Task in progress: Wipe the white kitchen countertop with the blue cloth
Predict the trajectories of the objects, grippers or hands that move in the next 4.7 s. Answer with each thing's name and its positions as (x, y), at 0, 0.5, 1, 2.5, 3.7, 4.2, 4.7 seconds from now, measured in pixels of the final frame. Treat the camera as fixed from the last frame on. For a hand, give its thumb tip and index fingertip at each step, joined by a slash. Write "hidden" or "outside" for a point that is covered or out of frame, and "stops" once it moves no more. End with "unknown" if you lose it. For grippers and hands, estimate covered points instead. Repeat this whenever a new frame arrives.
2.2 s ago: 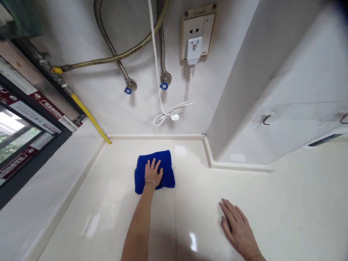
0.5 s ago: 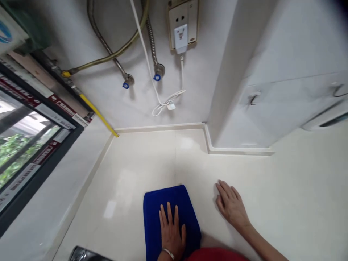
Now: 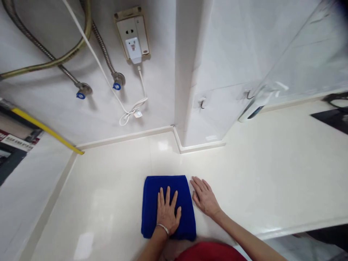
blue cloth: (168, 207) (165, 178) (162, 155) (110, 190) (184, 223) (184, 221) (174, 231)
left hand: (179, 208)/(177, 192) (173, 176)/(172, 166) (171, 152)/(167, 145) (117, 180)/(110, 175) (192, 223)/(183, 205) outside outside
right hand: (195, 192)/(189, 180) (196, 191)/(189, 179) (196, 191)/(189, 179) (194, 192)/(190, 180) (201, 196)/(196, 184) (174, 223)/(165, 211) (165, 244)/(156, 224)

